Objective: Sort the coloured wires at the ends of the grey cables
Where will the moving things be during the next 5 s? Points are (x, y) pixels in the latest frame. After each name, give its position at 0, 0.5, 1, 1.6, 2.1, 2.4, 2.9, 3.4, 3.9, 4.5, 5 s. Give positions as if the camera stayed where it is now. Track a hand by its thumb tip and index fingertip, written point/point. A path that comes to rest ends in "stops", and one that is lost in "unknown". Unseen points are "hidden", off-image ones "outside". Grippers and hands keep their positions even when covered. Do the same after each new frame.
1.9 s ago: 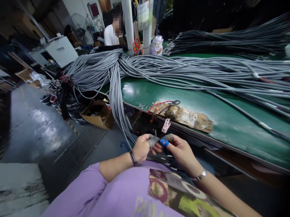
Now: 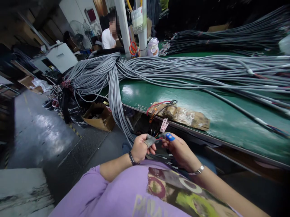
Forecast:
bunch of grey cables with coloured wire ends: (151, 141) (154, 139) (156, 139) (155, 141) (156, 140) (156, 141) (154, 140) (156, 139) (154, 141) (156, 144) (155, 139)
left hand: (156, 138)/(153, 144) (162, 137)/(158, 141) (165, 138)/(160, 142) (163, 138)/(159, 144) (163, 136)/(160, 142) (164, 137)/(161, 143) (161, 137)/(159, 141) (162, 135)/(160, 140) (160, 139)/(158, 144) (166, 144)/(161, 150) (163, 135)/(161, 141)
right hand: (166, 133)/(163, 138) (168, 122)/(164, 131) (169, 118)/(161, 124) (167, 121)/(162, 125) (167, 120)/(163, 127) (167, 121)/(162, 125) (168, 120)/(163, 126) (168, 119)/(161, 125) (170, 126)/(160, 133) (160, 139)/(161, 142) (169, 123)/(163, 131)

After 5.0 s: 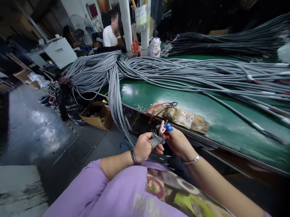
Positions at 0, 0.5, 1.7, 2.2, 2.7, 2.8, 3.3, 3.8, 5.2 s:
left hand: (163, 137)/(160, 142) (166, 137)/(162, 143) (160, 147)/(157, 150) (159, 141)/(156, 145) (164, 149)/(159, 150) (164, 149)/(159, 150) (157, 141)/(154, 146) (162, 140)/(159, 143) (163, 137)/(160, 141)
right hand: (169, 124)/(162, 133) (171, 119)/(160, 128) (156, 143)/(161, 145) (159, 141)/(160, 143) (157, 141)/(159, 145) (156, 141)/(159, 145) (157, 139)/(159, 142) (168, 123)/(160, 133) (169, 120)/(159, 127)

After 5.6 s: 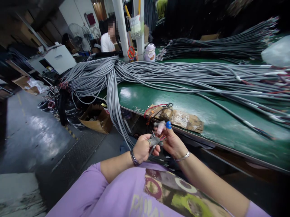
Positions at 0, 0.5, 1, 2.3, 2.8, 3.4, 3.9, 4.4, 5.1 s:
right hand: (168, 120)/(159, 128) (164, 123)/(159, 129) (165, 120)/(159, 127) (165, 121)/(156, 128) (160, 138)/(159, 141) (158, 138)/(161, 143) (167, 123)/(159, 130) (165, 120)/(158, 128) (165, 123)/(159, 129)

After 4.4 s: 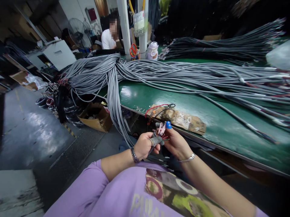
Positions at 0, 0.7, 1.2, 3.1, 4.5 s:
bunch of grey cables with coloured wire ends: (155, 139) (151, 140) (153, 138) (154, 140) (151, 146)
left hand: (164, 137)/(161, 142) (158, 137)/(156, 141) (161, 135)/(159, 140) (161, 137)/(158, 142) (159, 146)/(156, 150)

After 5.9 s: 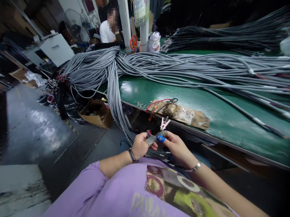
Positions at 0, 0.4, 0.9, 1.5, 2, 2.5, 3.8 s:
bunch of grey cables with coloured wire ends: (150, 138) (152, 140) (154, 134) (155, 134) (153, 132) (153, 134) hidden
left hand: (157, 136)/(154, 141) (161, 139)/(157, 144) (162, 132)/(159, 136) (163, 133)/(161, 138) (158, 134)/(157, 136) (160, 135)/(158, 138) (141, 92)/(143, 85)
right hand: (157, 136)/(160, 140) (157, 135)/(160, 139) (170, 118)/(161, 125) (173, 116)/(162, 124) (168, 117)/(161, 122) (171, 117)/(162, 122) unknown

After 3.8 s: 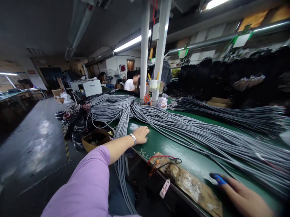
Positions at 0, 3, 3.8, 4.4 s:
bunch of grey cables with white sleeves: (213, 160) outside (149, 198) (142, 203)
left hand: (146, 138)/(149, 132) outside outside outside

